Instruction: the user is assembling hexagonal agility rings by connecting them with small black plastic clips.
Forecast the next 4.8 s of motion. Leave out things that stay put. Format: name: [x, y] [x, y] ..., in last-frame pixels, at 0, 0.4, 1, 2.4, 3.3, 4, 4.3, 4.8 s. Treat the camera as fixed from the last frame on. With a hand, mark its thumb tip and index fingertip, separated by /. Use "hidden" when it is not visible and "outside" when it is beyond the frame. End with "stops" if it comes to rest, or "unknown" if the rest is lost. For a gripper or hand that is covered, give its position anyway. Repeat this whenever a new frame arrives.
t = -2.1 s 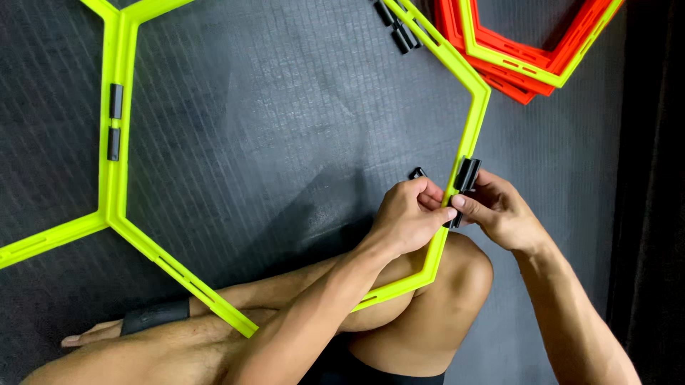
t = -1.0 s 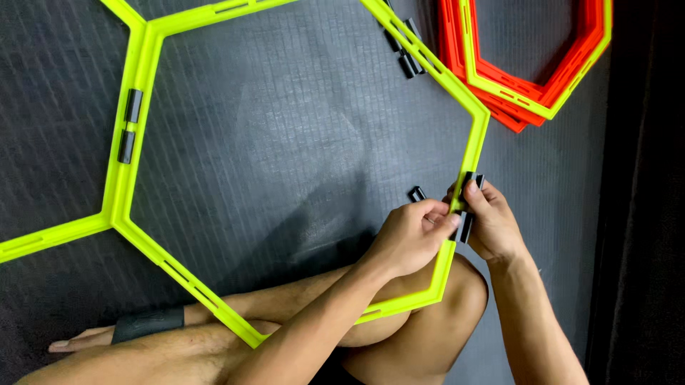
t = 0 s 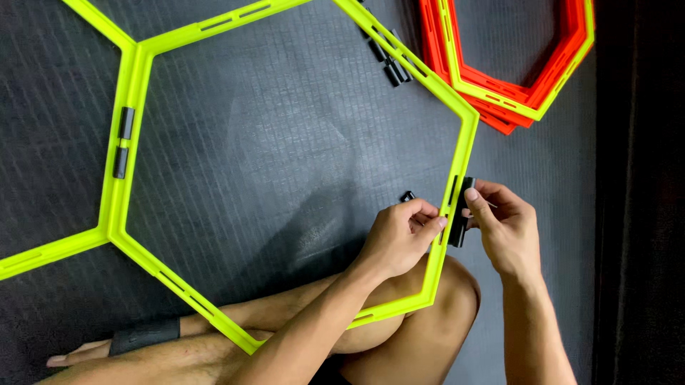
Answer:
chain of linked yellow hexagon rings: [255, 160] [253, 162] [250, 162] [257, 158] [255, 163] [259, 162] [239, 168] [147, 175]
black plastic clip: [462, 212] [464, 213] [462, 213] [452, 222] [468, 229] [464, 225] [458, 230] [447, 227]
left hand: [440, 222]/[441, 219] [442, 222]/[441, 209] [440, 221]/[443, 218] [447, 239]/[436, 231] [445, 231]/[441, 228] [447, 231]/[444, 228] [449, 236]/[446, 235] [456, 285]/[438, 245]
right hand: [469, 193]/[467, 188] [470, 195]/[462, 185] [470, 194]/[468, 200] [446, 204]/[447, 203] [471, 215]/[462, 213] [471, 212]/[463, 201] [466, 217]/[451, 206] [450, 212]/[445, 209]

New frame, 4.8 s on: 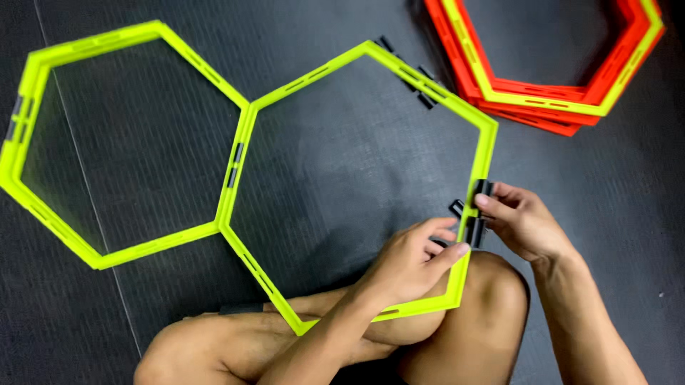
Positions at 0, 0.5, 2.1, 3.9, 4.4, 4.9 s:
chain of linked yellow hexagon rings: [241, 169] [274, 164] [299, 126] [412, 101] [388, 130] [431, 151]
black plastic clip: [478, 214] [488, 238] [543, 147] hidden hidden hidden
left hand: [463, 246]/[456, 222] [479, 250]/[468, 245] [426, 231]/[415, 209] [320, 223]/[323, 213] [237, 224]/[241, 211] [262, 210]/[253, 198]
right hand: [478, 200]/[474, 199] [480, 219]/[485, 216] [534, 123]/[540, 134] unknown

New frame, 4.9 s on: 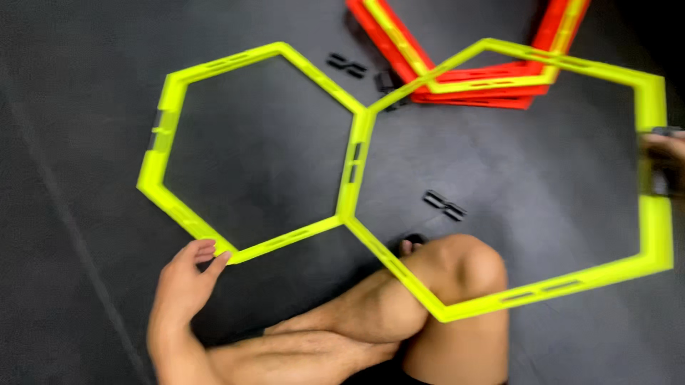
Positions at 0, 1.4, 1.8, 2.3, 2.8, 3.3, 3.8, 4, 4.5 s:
chain of linked yellow hexagon rings: [375, 166] [167, 143] [192, 150] [187, 151] [192, 158] [194, 168] [223, 176] [230, 183] [234, 190]
black plastic clip: hidden [351, 211] [342, 240] [331, 229] [351, 218] [369, 205] [376, 218] [370, 215] [362, 216]
left hand: [224, 257]/[213, 247] [301, 263]/[290, 257] [312, 249]/[301, 249] [294, 237]/[306, 221] [310, 240]/[307, 225] [312, 243]/[309, 234] [329, 237]/[326, 232] [327, 231]/[327, 229] [322, 230]/[330, 208]

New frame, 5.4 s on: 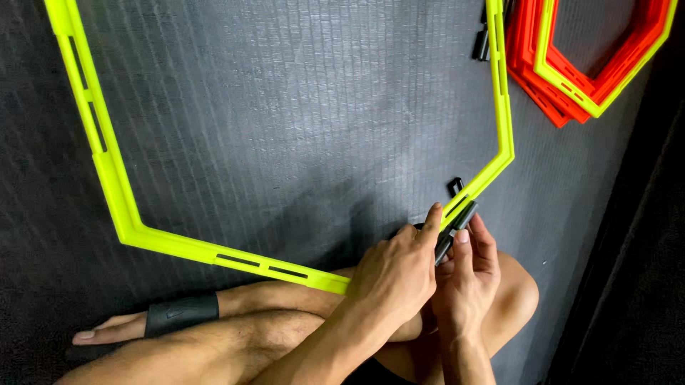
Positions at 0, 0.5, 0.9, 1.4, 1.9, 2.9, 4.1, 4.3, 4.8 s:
chain of linked yellow hexagon rings: [284, 107] [279, 103] [280, 106] [268, 106] [269, 102] [275, 103] [277, 93] [271, 96] [273, 100]
black plastic clip: [454, 231] [449, 220] [443, 218] [436, 220] [428, 215] [424, 214] [420, 210] [415, 209] [410, 202]
left hand: [431, 250]/[437, 206] [444, 256]/[433, 204] [435, 255]/[427, 222] [417, 240]/[405, 239] [414, 234]/[403, 233] [408, 235]/[402, 220] [411, 221]/[412, 216] [403, 219]/[403, 213] [394, 215]/[390, 209]
right hand: [464, 236]/[472, 216] [454, 221]/[459, 211] [449, 214]/[445, 204] [434, 213]/[430, 208] [444, 203]/[437, 201] [436, 204]/[420, 201] [427, 202]/[425, 205] [418, 200]/[420, 198] [416, 193]/[417, 190]

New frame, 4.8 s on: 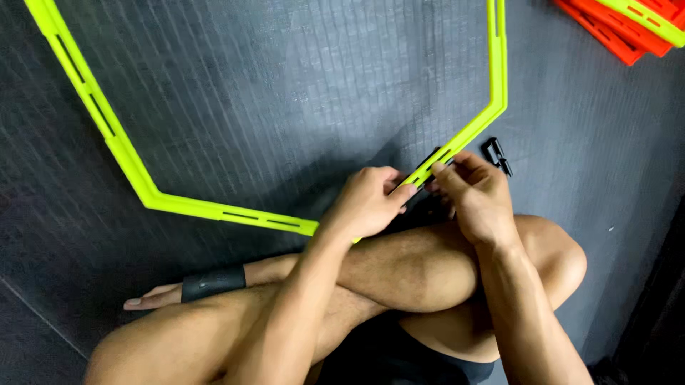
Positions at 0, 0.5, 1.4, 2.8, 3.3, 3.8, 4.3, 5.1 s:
chain of linked yellow hexagon rings: [276, 80] [289, 63] [281, 65] [260, 36] [256, 36] [257, 40] [245, 20] [251, 23]
black plastic clip: [429, 174] [439, 173] [427, 161] [431, 149] [425, 151] [427, 151] [442, 144] [460, 151]
left hand: [410, 189]/[408, 183] [413, 194]/[411, 183] [412, 184]/[407, 177] [412, 178]/[408, 170] [402, 180]/[402, 173] [406, 177]/[404, 165] [408, 191]/[408, 154] [415, 207]/[422, 164]
right hand: [435, 164]/[437, 161] [438, 161]/[440, 154] [431, 155]/[430, 151] [414, 166]/[414, 166] [405, 175]/[410, 185] [409, 172]/[413, 175] [411, 175]/[431, 148] [450, 164]/[442, 152]

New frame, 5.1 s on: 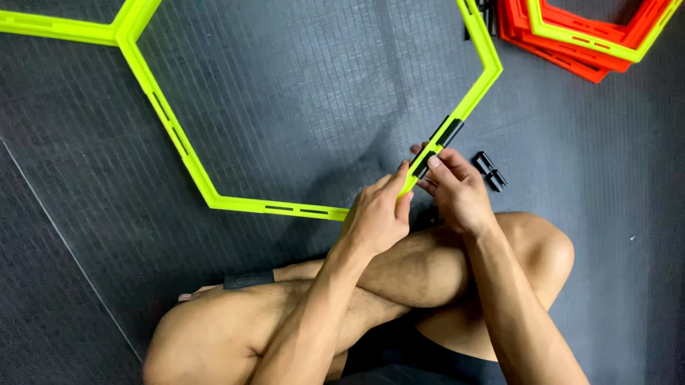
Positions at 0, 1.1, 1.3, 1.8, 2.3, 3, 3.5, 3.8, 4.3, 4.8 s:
chain of linked yellow hexagon rings: [278, 73] outside outside [283, 78] [174, 22] [28, 31] [92, 20] [118, 15] [149, 10] outside
black plastic clip: [438, 148] [432, 149] [450, 151] [438, 201] [227, 128] hidden outside outside outside outside
black plastic clip: [489, 172] [489, 172] [489, 172] [489, 172] [489, 172] [489, 172] [503, 168] [575, 157] [592, 159] hidden
single yellow hexagon ring: [599, 11] [599, 11] [599, 11] [599, 11] [599, 11] [599, 11] [599, 11] [599, 11] outside outside
left hand: [407, 193]/[409, 161] [403, 209]/[394, 164] [389, 226]/[384, 206] [303, 277]/[299, 279] [37, 307]/[35, 292] outside unknown
right hand: [431, 158]/[425, 151] [426, 156]/[428, 161] [444, 159]/[450, 166] [510, 212]/[506, 178] [522, 163]/[513, 154] [525, 158]/[523, 151] [497, 179]/[507, 166] [567, 167]/[575, 165] [538, 59]/[551, 24] [558, 46]/[577, 55]

